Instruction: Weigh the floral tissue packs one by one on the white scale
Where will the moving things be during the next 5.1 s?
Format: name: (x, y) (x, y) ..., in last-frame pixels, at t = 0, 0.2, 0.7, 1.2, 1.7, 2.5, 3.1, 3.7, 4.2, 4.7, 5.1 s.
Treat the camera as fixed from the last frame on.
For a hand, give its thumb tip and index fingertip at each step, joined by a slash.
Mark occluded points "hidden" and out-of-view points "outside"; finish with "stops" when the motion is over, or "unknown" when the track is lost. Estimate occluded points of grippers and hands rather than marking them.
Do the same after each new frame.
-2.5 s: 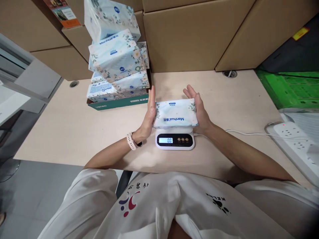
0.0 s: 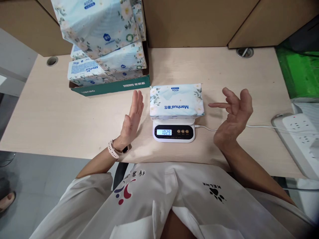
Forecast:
floral tissue pack: (176, 102) (176, 102) (176, 102) (176, 102) (176, 102) (270, 60) (268, 63) stops
floral tissue pack: (97, 25) (97, 25) (97, 25) (97, 25) (97, 25) (97, 25) (88, 13) (177, 95) stops
left hand: (124, 117)/(140, 89) (125, 119)/(139, 90) (124, 118)/(138, 89) (124, 117)/(138, 89) (126, 111)/(142, 89) (91, 69)/(64, 12) (32, 7)/outside (148, 110)/(156, 85) (123, 98)/(140, 84) (131, 100)/(147, 89) (134, 101)/(149, 90)

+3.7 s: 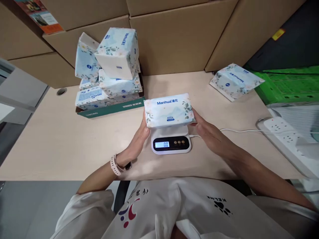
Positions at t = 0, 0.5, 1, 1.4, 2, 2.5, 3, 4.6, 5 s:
floral tissue pack: (236, 82) (236, 82) (236, 82) (236, 82) (236, 82) (236, 82) (236, 82) (259, 82) (258, 84)
floral tissue pack: (168, 111) (170, 112) (170, 112) (170, 112) (170, 112) (170, 112) (170, 112) (224, 82) (218, 82)
left hand: (146, 125)/(151, 105) (124, 116)/(138, 105) (131, 118)/(144, 108) (133, 118)/(146, 108) (137, 120)/(147, 108) (138, 121)/(147, 108) (136, 120)/(144, 108) (212, 91)/(214, 73) (108, 31)/(109, 24)
right hand: (193, 127)/(187, 105) (216, 118)/(209, 100) (212, 122)/(197, 108) (207, 125)/(194, 107) (195, 132)/(193, 108) (191, 134)/(192, 108) (191, 133)/(192, 108) (237, 80)/(245, 72) (176, 53)/(168, 49)

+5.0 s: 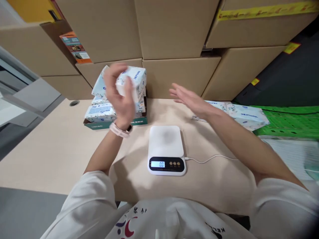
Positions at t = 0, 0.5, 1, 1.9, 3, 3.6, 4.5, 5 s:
floral tissue pack: (132, 81) (135, 74) (162, 140) (167, 134) stops
left hand: (128, 75)/(129, 69) (125, 75)/(126, 65) (144, 123)/(153, 128) (143, 136)/(147, 122) (130, 133)/(144, 123) (130, 133)/(144, 123) (131, 135)/(145, 124) (132, 135)/(144, 124)
right hand: (175, 90)/(170, 84) (146, 83)/(141, 77) (173, 131)/(170, 112) (180, 154)/(184, 117) (200, 143)/(194, 124) (197, 145)/(193, 124) (197, 150)/(195, 126) (194, 150)/(191, 125)

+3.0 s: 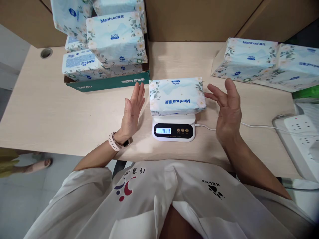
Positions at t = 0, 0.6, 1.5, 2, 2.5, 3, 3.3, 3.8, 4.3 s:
floral tissue pack: (177, 96) (177, 96) (177, 96) (177, 96) (175, 96) outside outside (297, 32) (297, 32)
left hand: (125, 94)/(145, 80) (125, 95)/(145, 81) (126, 98)/(145, 82) (128, 99)/(144, 82) (146, 107)/(152, 81) unknown
right hand: (227, 107)/(223, 79) (221, 111)/(220, 79) (218, 116)/(222, 82) (214, 117)/(215, 81) (199, 119)/(195, 88) outside outside outside unknown

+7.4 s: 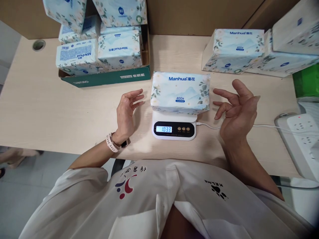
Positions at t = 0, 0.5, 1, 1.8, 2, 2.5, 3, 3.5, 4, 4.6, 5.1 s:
floral tissue pack: (180, 93) (180, 93) (180, 93) (181, 87) (261, 10) (265, 14) (263, 20) stops
floral tissue pack: (65, 13) (65, 13) (65, 13) (65, 13) (65, 13) (65, 13) (65, 13) outside (155, 57) (183, 89) (180, 93)
left hand: (126, 94)/(140, 94) (128, 95)/(141, 103) (131, 96)/(142, 103) (155, 104)/(162, 82) (215, 51)/outside (195, 16)/(187, 3) outside outside (122, 110)/(94, 47) (153, 94)/(168, 75) (129, 95)/(138, 81)
right hand: (259, 94)/(230, 82) (264, 98)/(213, 105) (260, 99)/(211, 112) (201, 113)/(206, 85) (236, 70)/(288, 13) (259, 26)/outside outside outside (181, 29)/(160, 38) (229, 62)/(196, 62) (243, 91)/(227, 75)

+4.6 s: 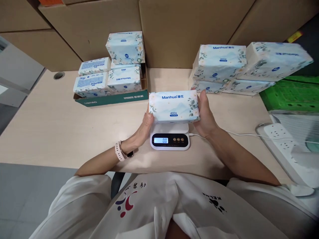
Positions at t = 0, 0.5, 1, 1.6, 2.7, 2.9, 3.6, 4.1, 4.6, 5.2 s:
floral tissue pack: (174, 106) (172, 109) (172, 109) (172, 109) (172, 109) (173, 109) (254, 21) (243, 35) stops
floral tissue pack: (126, 48) (126, 48) (126, 48) (126, 48) (126, 48) (126, 48) (126, 48) (126, 48) (126, 50) (169, 104)
left hand: (151, 110)/(162, 96) (132, 112)/(139, 101) (131, 111)/(141, 105) (130, 112)/(141, 106) (132, 112)/(140, 122) (136, 112)/(147, 116) (209, 56)/(213, 22) (165, 42)/(159, 30) (91, 15)/(117, 42) (144, 128)/(143, 100)
right hand: (204, 88)/(183, 87) (221, 106)/(208, 95) (222, 110)/(212, 96) (221, 109)/(209, 98) (222, 108)/(203, 112) (218, 110)/(198, 114) (267, 53)/(284, 29) (276, 44)/(291, 16) (143, 18)/(129, 38) (211, 117)/(187, 103)

